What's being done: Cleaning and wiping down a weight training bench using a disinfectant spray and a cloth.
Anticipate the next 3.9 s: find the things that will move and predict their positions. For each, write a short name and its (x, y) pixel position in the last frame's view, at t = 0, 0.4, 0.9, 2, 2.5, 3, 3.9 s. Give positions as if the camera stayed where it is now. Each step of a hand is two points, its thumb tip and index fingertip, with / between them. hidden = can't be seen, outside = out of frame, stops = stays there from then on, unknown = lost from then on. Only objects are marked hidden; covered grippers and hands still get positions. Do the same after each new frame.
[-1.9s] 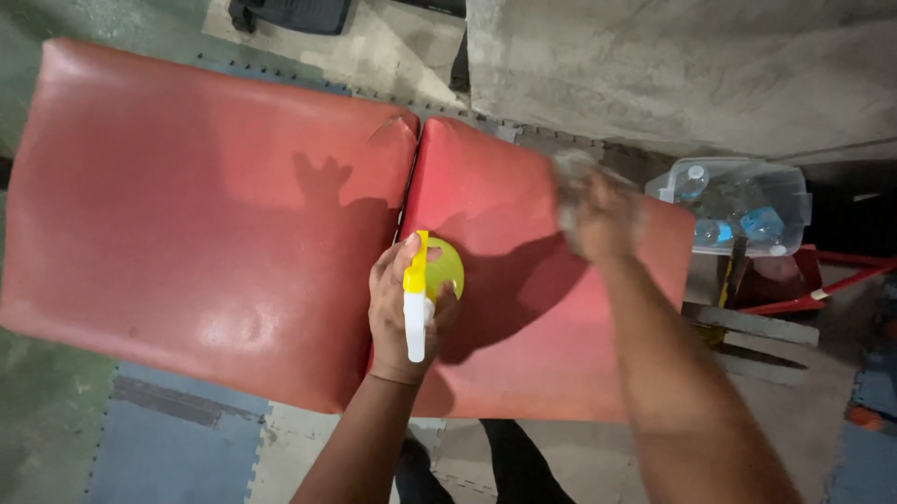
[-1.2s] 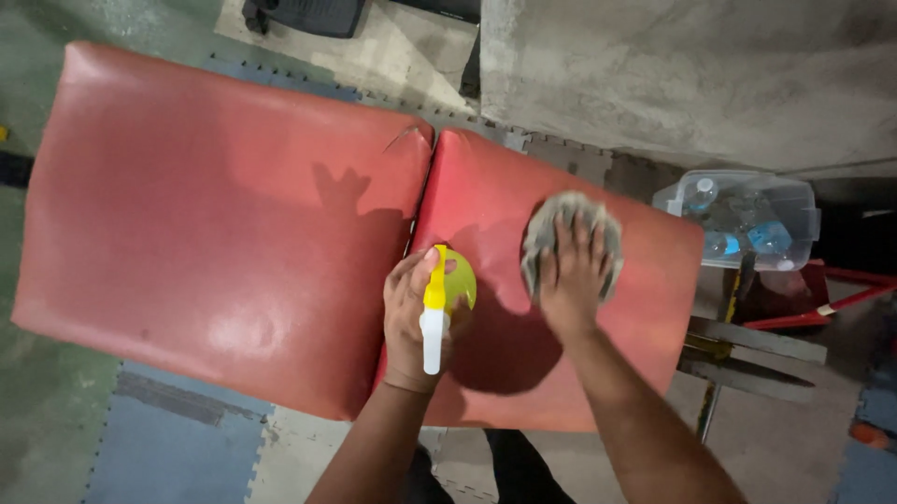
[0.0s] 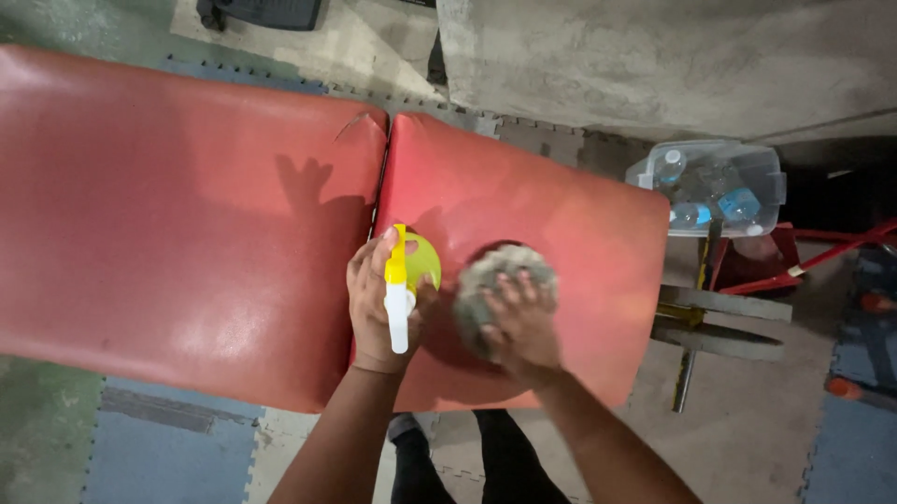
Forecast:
yellow spray bottle with white trigger head: (411, 273) (407, 273) (349, 286) (260, 318) (260, 302) (257, 304) (298, 314)
round grey cleaning cloth: (506, 297) (582, 266) (508, 331) (432, 238) (492, 329) (384, 325) (512, 292)
left hand: (429, 275)/(394, 229) (426, 275)/(390, 225) (376, 282)/(333, 238) (292, 311)/(229, 261) (291, 301)/(225, 249) (288, 299)/(226, 247) (328, 323)/(305, 278)
right hand: (483, 326)/(485, 284) (553, 259)/(586, 244) (483, 348)/(495, 315) (394, 256)/(416, 214) (471, 344)/(491, 310) (354, 350)/(358, 314) (521, 296)/(540, 267)

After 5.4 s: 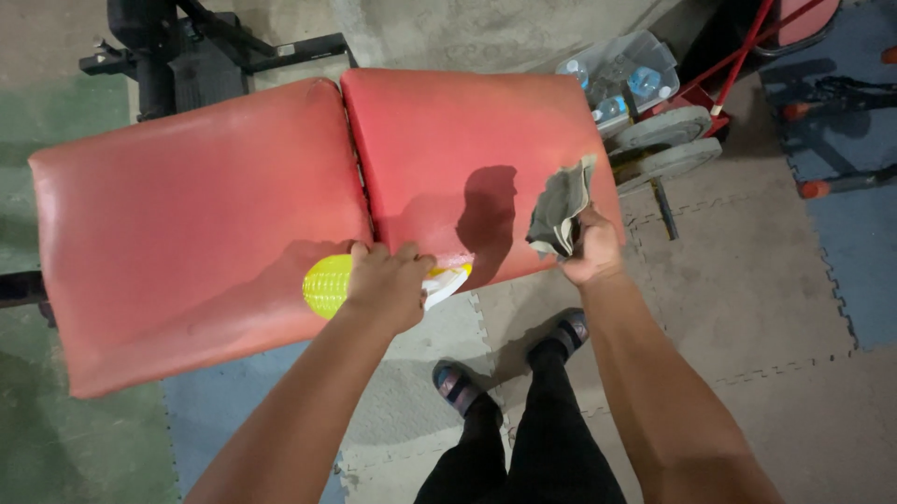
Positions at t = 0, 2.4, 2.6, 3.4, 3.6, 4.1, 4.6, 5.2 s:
yellow spray bottle with white trigger head: (362, 286) (455, 164) (453, 162) (461, 169) (452, 168) (455, 211) (160, 217) (138, 257)
round grey cleaning cloth: (561, 210) (537, 234) (602, 219) (575, 216) (594, 199) (487, 250) (477, 255) (483, 257)
left hand: (417, 294)/(427, 265) (468, 178)/(454, 169) (465, 176)/(452, 166) (464, 192)/(455, 177) (459, 191)/(448, 175) (471, 218)/(449, 202) (182, 202)/(162, 204) (202, 249)/(104, 259)
right hand: (579, 200)/(564, 193) (532, 246)/(546, 234) (586, 218)/(611, 205) (553, 224)/(570, 197) (576, 197)/(597, 182) (460, 278)/(459, 249) (464, 287)/(460, 244) (470, 284)/(464, 244)

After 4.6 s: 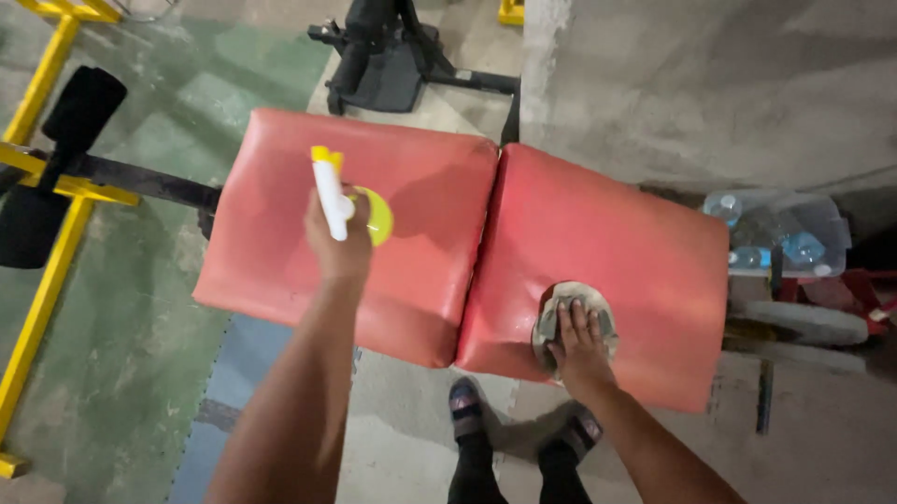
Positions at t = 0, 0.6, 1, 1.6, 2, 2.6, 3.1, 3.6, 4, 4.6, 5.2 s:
yellow spray bottle with white trigger head: (353, 206) (321, 227) stops
round grey cleaning cloth: (575, 325) (580, 329) (585, 329) (672, 312) (572, 341) (538, 191) (696, 232) (646, 319) (625, 274) (704, 325) (704, 357)
left hand: (366, 195)/(353, 192) (360, 233)/(294, 214) (434, 295)/(391, 286) (564, 299)/(552, 253) (558, 294)/(554, 250) (557, 290)/(556, 249) (558, 291)/(555, 249) (557, 288)/(555, 246) (559, 288)/(555, 246) (560, 289)/(550, 244) (651, 310)/(646, 269)
right hand: (549, 348)/(562, 308) (556, 349)/(566, 309) (558, 346)/(570, 310) (643, 308)/(652, 296) (548, 371)/(540, 336) (518, 195)/(515, 175) (679, 219)/(695, 209) (626, 333)/(634, 303) (605, 288)/(617, 264) (673, 325)/(692, 309) (683, 362)/(707, 340)

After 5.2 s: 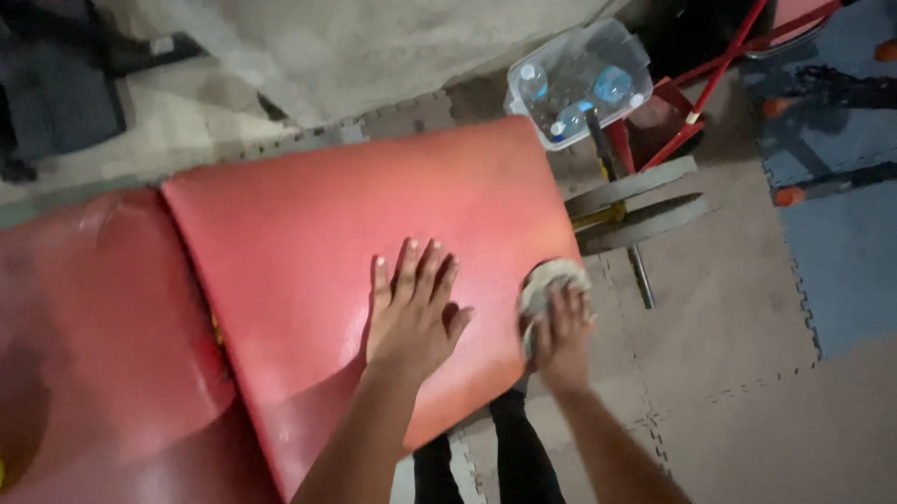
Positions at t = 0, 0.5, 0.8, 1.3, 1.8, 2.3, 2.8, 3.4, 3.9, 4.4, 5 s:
round grey cleaning cloth: (554, 304) (522, 315) (548, 223) (495, 248) (431, 169) (490, 140) (547, 222) (577, 285) (410, 401) (349, 274) (318, 293)
left hand: (474, 309)/(454, 257) (469, 309)/(449, 253) (468, 306)/(449, 253) (461, 314)/(443, 260) (464, 318)/(437, 277) (464, 319)/(444, 266) (463, 305)/(446, 253) (464, 307)/(452, 255) (373, 339)/(355, 279) (239, 396)/(190, 344) (269, 382)/(222, 328)
right hand: (537, 317)/(551, 285) (498, 327)/(515, 290) (531, 233)/(533, 214) (473, 267)/(475, 228) (405, 177)/(403, 167) (470, 129)/(464, 132) (524, 248)/(526, 224) (583, 281)/(590, 270) (384, 428)/(394, 382) (311, 305)/(322, 253) (289, 320)/(280, 272)

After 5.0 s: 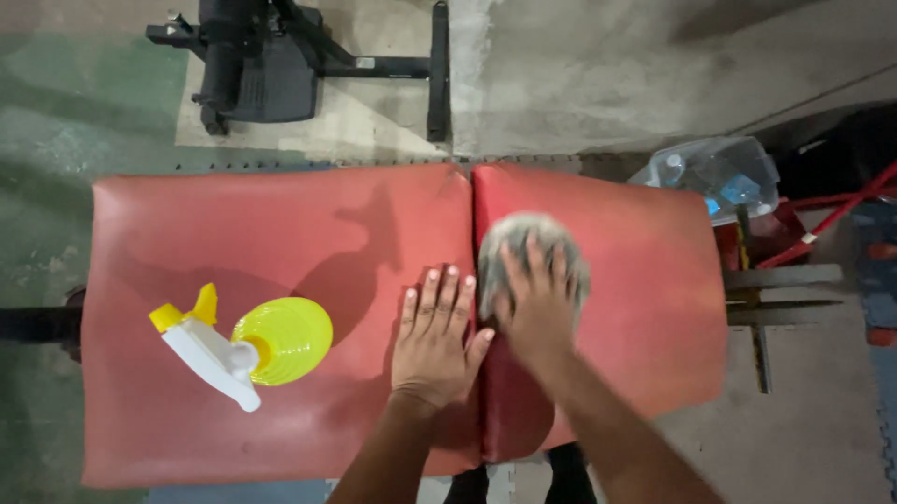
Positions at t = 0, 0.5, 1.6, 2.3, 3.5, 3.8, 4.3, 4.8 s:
yellow spray bottle with white trigger head: (261, 347) (261, 347) (291, 297) (426, 368) (413, 421) (488, 414) (494, 375) (531, 393)
round grey cleaning cloth: (533, 272) (534, 218) (535, 409) (601, 414) (644, 366) (638, 349) (522, 378) (620, 343)
left hand: (493, 333)/(471, 277) (493, 331)/(471, 278) (332, 303)/(244, 274) (444, 360)/(440, 302) (467, 436)/(478, 406) (499, 435)/(503, 387) (505, 373)/(499, 318) (537, 389)/(531, 349)
right hand: (499, 289)/(505, 247) (498, 235)/(512, 193) (548, 427)/(542, 385) (611, 435)/(605, 392) (650, 359)/(662, 344) (646, 351)/(664, 337) (496, 396)/(497, 358) (592, 340)/(614, 321)

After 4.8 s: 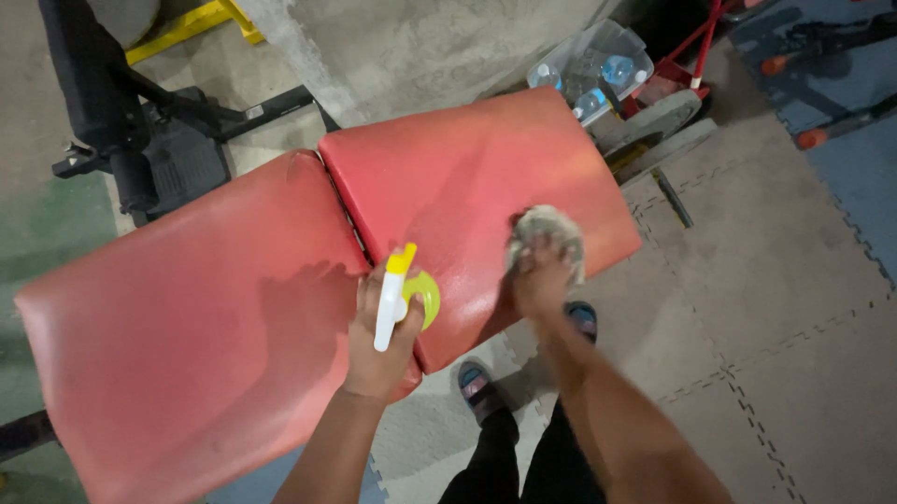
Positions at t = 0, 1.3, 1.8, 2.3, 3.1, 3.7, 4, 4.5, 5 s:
yellow spray bottle with white trigger head: (408, 298) (225, 297) (221, 336) stops
round grey cleaning cloth: (545, 249) (487, 261) (526, 264) (504, 302) (519, 313) (645, 239) (529, 292) (624, 222) (485, 345)
left hand: (424, 297)/(402, 266) (263, 289)/(192, 291) (270, 360)/(167, 378) (454, 326)/(438, 280) (495, 308)/(477, 263) (498, 316)/(477, 266) (495, 317)/(475, 270) (494, 319)/(478, 273) (446, 338)/(414, 296)
right hand: (520, 256)/(534, 232) (460, 282)/(468, 249) (502, 275)/(516, 252) (510, 322)/(512, 295) (497, 323)/(527, 295) (638, 247)/(660, 244) (516, 319)/(519, 284) (609, 245)/(617, 225) (488, 396)/(467, 364)

